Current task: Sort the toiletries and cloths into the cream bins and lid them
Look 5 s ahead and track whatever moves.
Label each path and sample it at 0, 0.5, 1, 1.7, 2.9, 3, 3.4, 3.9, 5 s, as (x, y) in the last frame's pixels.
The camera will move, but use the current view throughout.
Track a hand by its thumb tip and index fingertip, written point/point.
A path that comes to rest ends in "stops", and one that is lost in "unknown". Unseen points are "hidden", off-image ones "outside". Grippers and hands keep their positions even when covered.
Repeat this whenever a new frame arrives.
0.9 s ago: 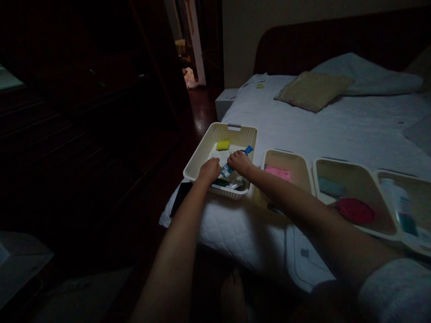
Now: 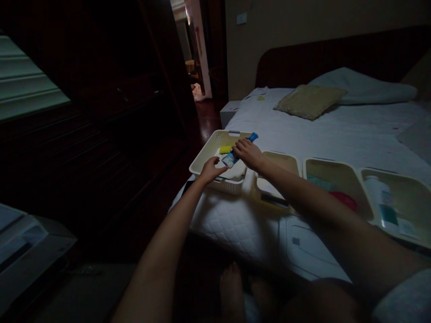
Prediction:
small clear bottle with blue cap and label: (238, 153) (239, 155) (237, 157) (230, 162) (233, 164) (235, 163) (237, 161) (231, 162) (233, 167)
left hand: (228, 168)/(221, 159) (239, 171)/(233, 162) (241, 171)/(238, 164) (237, 171)/(232, 167) (239, 173)/(232, 167) (239, 172)/(231, 165) (242, 172)/(232, 164) (238, 169)/(231, 165) (234, 169)/(237, 169)
right hand: (237, 152)/(233, 149) (239, 160)/(230, 159) (236, 164)/(228, 162) (236, 148)/(232, 151) (229, 151)/(236, 151) (229, 150)/(239, 150) (233, 148)/(246, 148) (234, 143)/(237, 147) (231, 149)/(231, 154)

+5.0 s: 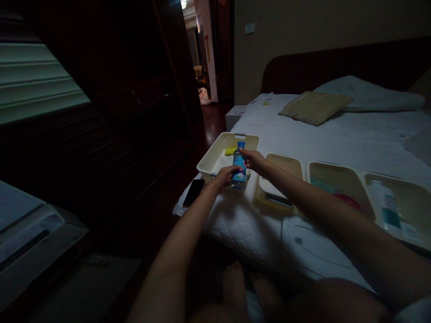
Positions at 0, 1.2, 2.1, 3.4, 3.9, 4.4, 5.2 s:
right hand: (239, 149)/(238, 154) (238, 147)/(242, 148) (246, 148)/(243, 153) (238, 152)/(242, 151) (239, 151)/(248, 148) (234, 152)/(245, 149) (239, 148)/(235, 150)

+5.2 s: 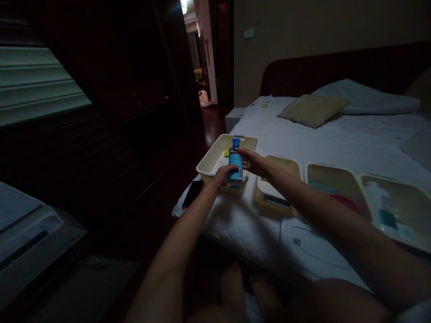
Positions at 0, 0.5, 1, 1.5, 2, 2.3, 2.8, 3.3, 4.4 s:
left hand: (238, 166)/(240, 167) (238, 169)/(240, 168) (243, 171)/(232, 165) (243, 173)/(234, 166) (241, 168)/(235, 168) (236, 166)/(237, 167) (233, 167)/(238, 168) (240, 165)/(239, 167) (242, 172)/(240, 169)
right hand: (237, 150)/(233, 152) (236, 152)/(234, 154) (241, 148)/(249, 150) (240, 149)/(249, 151) (246, 146)/(243, 154) (244, 148)/(241, 154) (241, 151)/(240, 155) (240, 152)/(243, 153) (240, 156)/(242, 154)

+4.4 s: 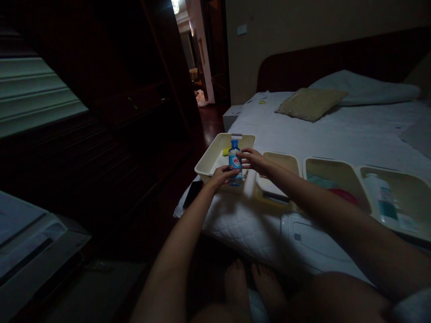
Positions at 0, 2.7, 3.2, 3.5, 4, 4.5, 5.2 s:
small clear bottle with blue cap and label: (235, 163) hidden (277, 184) stops
left hand: (239, 171)/(237, 167) (271, 197)/(268, 196) (258, 178)/(257, 176) (227, 170)/(228, 168) (217, 168)/(216, 163) (213, 166)/(212, 162) (213, 170)/(211, 168)

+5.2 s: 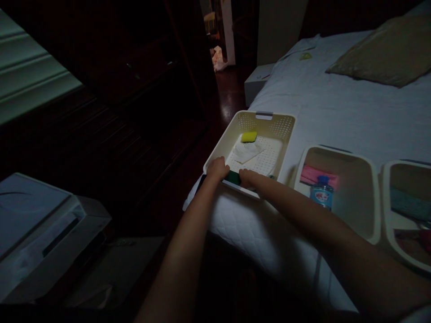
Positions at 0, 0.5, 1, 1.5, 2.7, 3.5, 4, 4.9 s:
green and yellow scouring sponge: (233, 178) (236, 177) (241, 156) (241, 167) (244, 159) (244, 170) (249, 162) (238, 174)
left hand: (227, 166)/(225, 161) (226, 165)/(226, 160) (227, 152)/(224, 149) (234, 158)/(231, 157) (238, 167)/(232, 163) (235, 173)/(234, 167) (231, 167)/(229, 166) (235, 168)/(232, 166)
right hand: (238, 189)/(239, 175) (241, 184)/(240, 174) (247, 160)/(252, 152) (250, 168)/(249, 163) (247, 167)/(257, 164) (252, 166)/(253, 165) (252, 168)/(256, 157) (247, 193)/(237, 196)

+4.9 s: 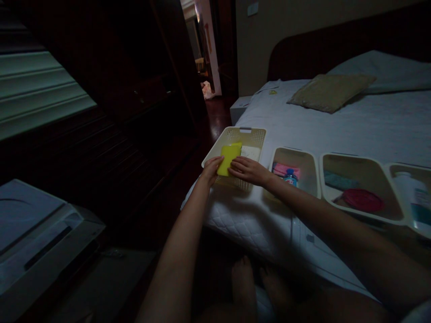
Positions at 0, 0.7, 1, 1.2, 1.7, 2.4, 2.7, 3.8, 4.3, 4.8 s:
green and yellow scouring sponge: (229, 161) (230, 161) (230, 161) (231, 160) (232, 154) (231, 156) (231, 156) (253, 153) (292, 157) (289, 164)
left hand: (226, 157)/(224, 158) (227, 156)/(223, 156) (228, 156)/(224, 156) (226, 155)/(224, 156) (216, 151)/(222, 156) (219, 158)/(216, 154) (221, 158)/(217, 153) (241, 155)/(237, 155) (282, 158)/(281, 156) unknown
right hand: (236, 172)/(229, 176) (234, 155)/(236, 154) (235, 157)/(238, 154) (236, 156)/(239, 153) (242, 156)/(243, 145) (247, 148)/(246, 151) (242, 151)/(244, 152) (265, 147)/(268, 147) (304, 156)/(304, 153) (299, 163)/(295, 159)

